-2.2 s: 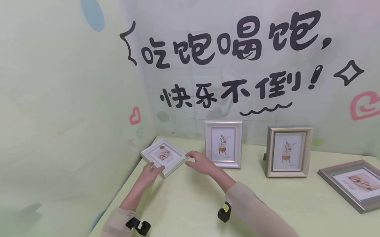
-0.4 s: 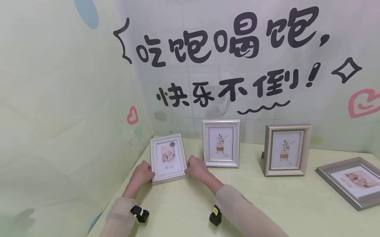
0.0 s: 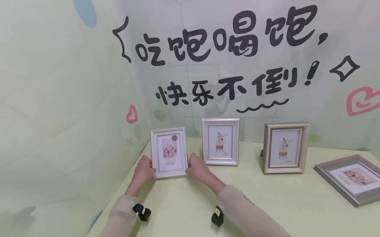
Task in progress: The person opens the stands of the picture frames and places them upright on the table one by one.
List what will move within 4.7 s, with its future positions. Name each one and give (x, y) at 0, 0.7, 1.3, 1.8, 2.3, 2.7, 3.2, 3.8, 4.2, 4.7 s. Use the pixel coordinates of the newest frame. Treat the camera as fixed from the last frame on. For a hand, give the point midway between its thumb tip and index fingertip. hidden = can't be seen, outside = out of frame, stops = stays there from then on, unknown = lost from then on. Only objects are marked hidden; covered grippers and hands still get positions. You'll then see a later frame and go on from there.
white picture frame with pink flower photo: (169, 153) (173, 156) (174, 158) (174, 160) (174, 161) (172, 163) (173, 163) (176, 161) stops
left hand: (147, 166) (153, 166) (156, 160) (162, 149) (172, 155) (168, 156) (167, 156) (171, 156) stops
right hand: (183, 167) (185, 172) (186, 171) (185, 173) (182, 177) (182, 171) (171, 158) (174, 158) (175, 157) (182, 167)

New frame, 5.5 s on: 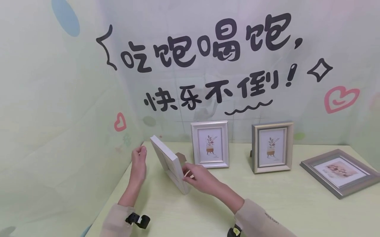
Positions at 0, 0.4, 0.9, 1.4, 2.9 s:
white picture frame with pink flower photo: (170, 165) (168, 161) (160, 156) (162, 150) (160, 153)
left hand: (141, 147) (146, 152) (141, 154) (144, 151) (186, 141)
right hand: (176, 176) (180, 171) (175, 163) (172, 156) (222, 147)

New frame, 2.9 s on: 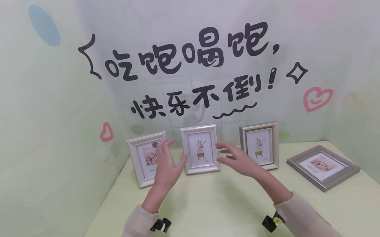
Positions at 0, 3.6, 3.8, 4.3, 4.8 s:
gray picture frame with pink flower photo: (322, 166) (326, 169) (324, 170) (324, 175) (314, 173)
left hand: (176, 146) (282, 171) (281, 170) (286, 169) (297, 146)
right hand: (211, 150) (338, 192) (336, 194) unknown

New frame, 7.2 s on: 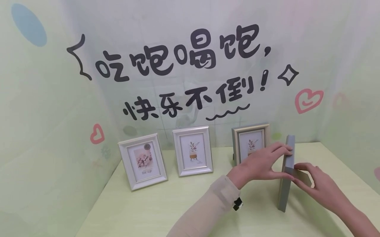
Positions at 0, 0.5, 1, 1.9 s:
right hand: (287, 172) (291, 173) (284, 191) unknown

